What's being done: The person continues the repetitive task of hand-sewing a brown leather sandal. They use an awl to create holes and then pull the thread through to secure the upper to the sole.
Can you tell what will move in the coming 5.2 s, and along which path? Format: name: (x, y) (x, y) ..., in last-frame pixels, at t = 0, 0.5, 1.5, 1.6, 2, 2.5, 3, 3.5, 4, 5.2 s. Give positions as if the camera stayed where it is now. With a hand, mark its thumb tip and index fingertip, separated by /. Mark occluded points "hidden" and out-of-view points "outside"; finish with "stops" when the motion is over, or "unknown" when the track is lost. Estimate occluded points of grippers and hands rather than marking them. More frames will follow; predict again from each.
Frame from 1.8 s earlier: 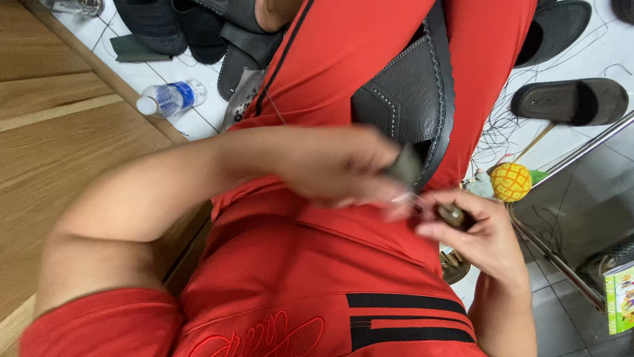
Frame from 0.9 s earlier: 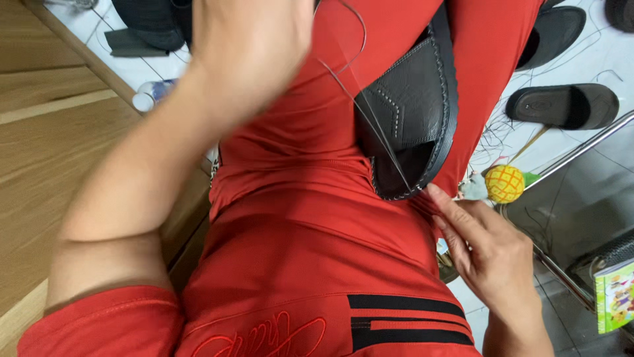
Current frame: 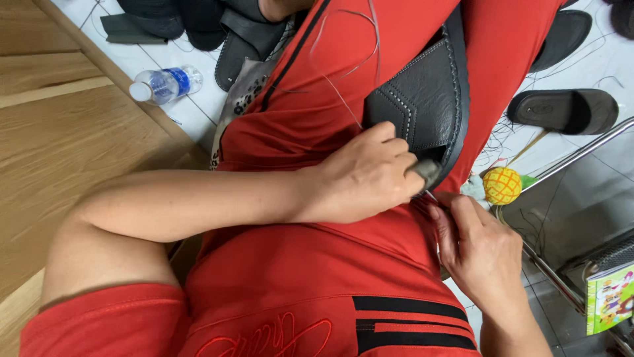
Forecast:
sewing awl: (443, 208) (451, 222) (475, 229) (462, 224) (460, 255) (468, 238) (457, 226) (452, 223) (451, 220) (445, 213)
thin sewing thread: (347, 99) (378, 98) (400, 177) (402, 179) (380, 157) (332, 114) (318, 125) (391, 186) (312, 124) (405, 189)
left hand: (412, 196)/(415, 178) (410, 223)/(406, 197) (385, 170)/(364, 163) (388, 173)/(367, 163) (329, 104)/(320, 116) (399, 171)/(399, 176) (392, 182)/(382, 187) (378, 199)/(386, 158) (410, 201)/(407, 173) (398, 203)/(387, 187)
right hand: (435, 215)/(440, 207) (435, 217)/(441, 199) (469, 235)/(469, 205) (455, 228)/(459, 200) (457, 259)/(444, 242) (464, 248)/(456, 231) (450, 235)/(445, 219) (440, 222)/(435, 200) (452, 223)/(441, 196) (430, 210)/(437, 201)

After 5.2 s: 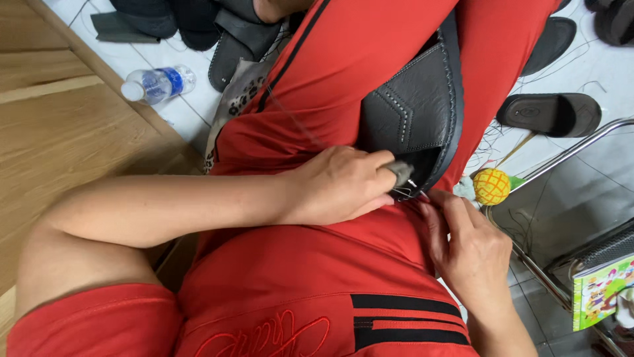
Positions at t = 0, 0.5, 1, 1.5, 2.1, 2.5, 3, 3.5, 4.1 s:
sewing awl: (440, 214) (439, 213) (437, 214) (439, 214) (441, 213) (439, 218) (442, 234) (470, 237) (586, 231)
thin sewing thread: (401, 190) (400, 194) (292, 123) (398, 188) (315, 135) (305, 141) (298, 142) (420, 205) (414, 188)
left hand: (395, 204)/(384, 189) (424, 230)/(405, 202) (390, 231)/(375, 224) (387, 199)/(362, 197) (393, 203)/(385, 206) (402, 198)/(394, 183) (414, 192)/(416, 175) (403, 167)/(383, 176) (378, 184)/(365, 178)
right hand: (425, 211)/(432, 202) (423, 216)/(433, 199) (422, 216)/(428, 201) (420, 212)/(443, 187) (421, 213)/(441, 186) (418, 213)/(440, 187) (433, 234)/(435, 213) (430, 244)/(436, 215) (569, 211)/(572, 219)

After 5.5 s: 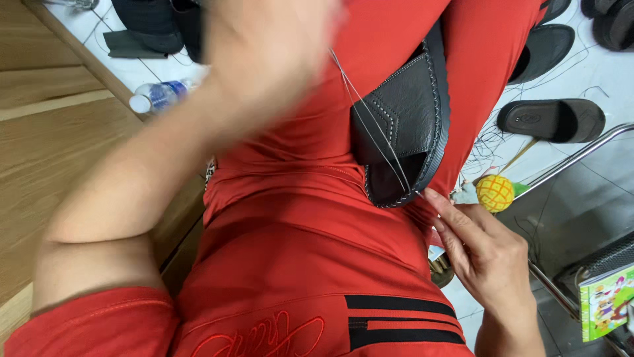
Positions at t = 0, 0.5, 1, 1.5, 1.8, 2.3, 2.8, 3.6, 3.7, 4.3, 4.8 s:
sewing awl: (448, 224) (446, 218) (446, 219) (437, 209) (443, 213) (450, 226) (463, 226) (577, 243) (595, 223) (474, 191) (512, 188)
thin sewing thread: (371, 124) (349, 87) (350, 89) (346, 84) (317, 99) (392, 178) (333, 91) (420, 197) (404, 189) (418, 158) (402, 139)
left hand: (329, 49)/(327, 72) (393, 208)/(394, 173) (396, 208)/(405, 173) (402, 197)/(408, 174) (406, 202)/(384, 201) (377, 157)/(383, 172) (395, 153)/(374, 176) (380, 185)/(365, 185) (366, 180)/(361, 182) (463, 72)/(461, 76) (401, 67)/(352, 87)
right hand: (440, 227)/(434, 200) (445, 227)/(431, 195) (446, 229)/(433, 195) (427, 213)/(429, 204) (429, 218)/(441, 194) (441, 229)/(429, 206) (426, 229)/(424, 205) (598, 209)/(596, 237) (569, 196)/(572, 200) (435, 192)/(438, 195) (501, 202)/(505, 173)

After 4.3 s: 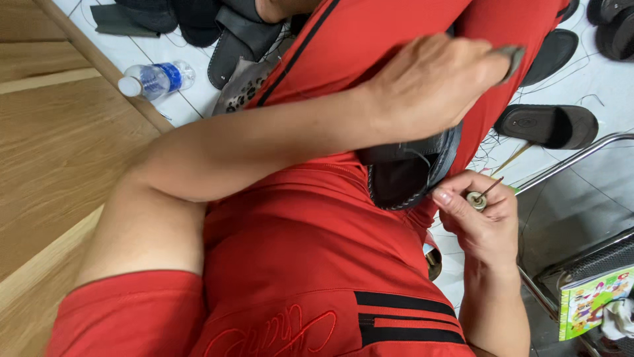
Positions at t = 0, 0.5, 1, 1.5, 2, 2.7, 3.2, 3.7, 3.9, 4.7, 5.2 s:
dark leather sandal: (414, 147) (414, 147) (416, 112) (416, 108) (412, 115) stops
sewing awl: (477, 199) (518, 200) (454, 221) (453, 217) (455, 214) (478, 254) (462, 216) (527, 214) (483, 226) (584, 210) (481, 225)
thin sewing thread: (424, 164) (413, 145) (346, 97) (346, 101) (300, 108) (310, 122) (340, 101) (412, 194) (405, 201) (434, 198) (426, 200)
left hand: (478, 80)/(476, 83) (417, 72)/(365, 89) (395, 209)/(401, 177) (407, 196)/(421, 178) (417, 207)/(410, 204) (397, 182)/(413, 184) (418, 192)/(390, 196) (369, 205)/(354, 196) (362, 201)/(346, 196) (392, 194)/(383, 191) (394, 185)/(384, 189)
right hand: (439, 197)/(440, 201) (506, 213)/(512, 184) (453, 228)/(443, 197) (449, 225)/(442, 197) (440, 218)/(450, 194) (478, 266)/(467, 249) (422, 204)/(429, 197) (484, 212)/(505, 184) (449, 234)/(453, 219) (543, 199)/(559, 188) (442, 225)/(439, 221)

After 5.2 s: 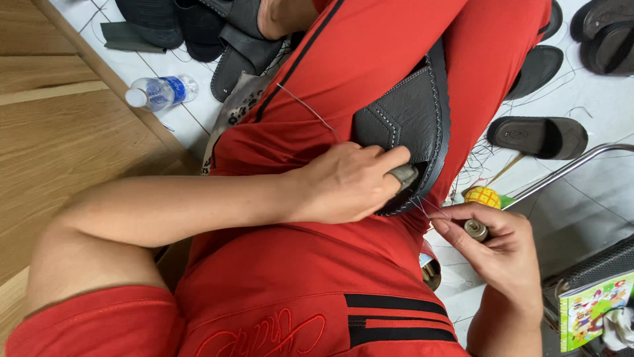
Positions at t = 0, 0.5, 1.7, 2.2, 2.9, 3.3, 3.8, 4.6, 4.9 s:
dark leather sandal: (407, 123) (407, 123) (427, 113) (407, 115) (407, 124) (409, 125) (413, 123) (407, 127) (407, 127)
sewing awl: (474, 229) (469, 232) (430, 196) (529, 234) (437, 228) (438, 228) (429, 216) (454, 232) (468, 255)
thin sewing thread: (421, 205) (401, 197) hidden (317, 127) (319, 128) (315, 122) (320, 124) (398, 197) (420, 216)
left hand: (391, 191)/(381, 194) (371, 219)/(351, 212) (386, 104)/(377, 126) (413, 221)/(420, 167) (388, 216)/(384, 188) (393, 212)/(387, 183) (397, 210)/(408, 175) (385, 182)/(375, 188) (397, 199)/(399, 196)
right hand: (437, 229)/(434, 225) (429, 245)/(424, 228) (418, 182)/(461, 160) (498, 227)/(507, 181) (432, 234)/(426, 206) (437, 235)/(427, 206) (418, 219)/(419, 208) (440, 235)/(436, 208) (464, 268)/(451, 257)

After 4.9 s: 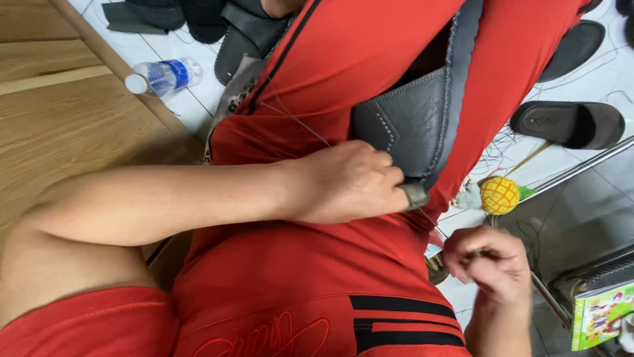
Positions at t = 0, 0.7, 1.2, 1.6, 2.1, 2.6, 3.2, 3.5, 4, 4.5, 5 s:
sewing awl: (475, 256) (551, 263) (469, 224) (468, 209) (463, 230) (452, 219) (442, 212) (447, 215) (454, 231) (467, 222) (598, 219)
thin sewing thread: (424, 214) (430, 209) (416, 210) (417, 202) (375, 131) (355, 100) (355, 103) (353, 101) (355, 102) (358, 92) (436, 197)
left hand: (398, 196)/(401, 193) (401, 193)/(387, 196) (453, 198)/(439, 206) (490, 35)/(475, 46) (322, 38)/(345, 55) (399, 202)/(394, 175) (395, 189)/(382, 186) (400, 193)/(400, 191) (401, 181)/(405, 182) (394, 169)/(364, 196) (390, 188)/(381, 185)
right hand: (471, 270)/(457, 257) (550, 230)/(547, 242) (431, 233)/(433, 222) (435, 216)/(434, 211) (454, 235)/(450, 207) (449, 229)/(437, 197) (429, 216)/(435, 206) (426, 219)/(447, 191) (462, 237)/(453, 224) (433, 209)/(427, 199) (568, 200)/(574, 209)

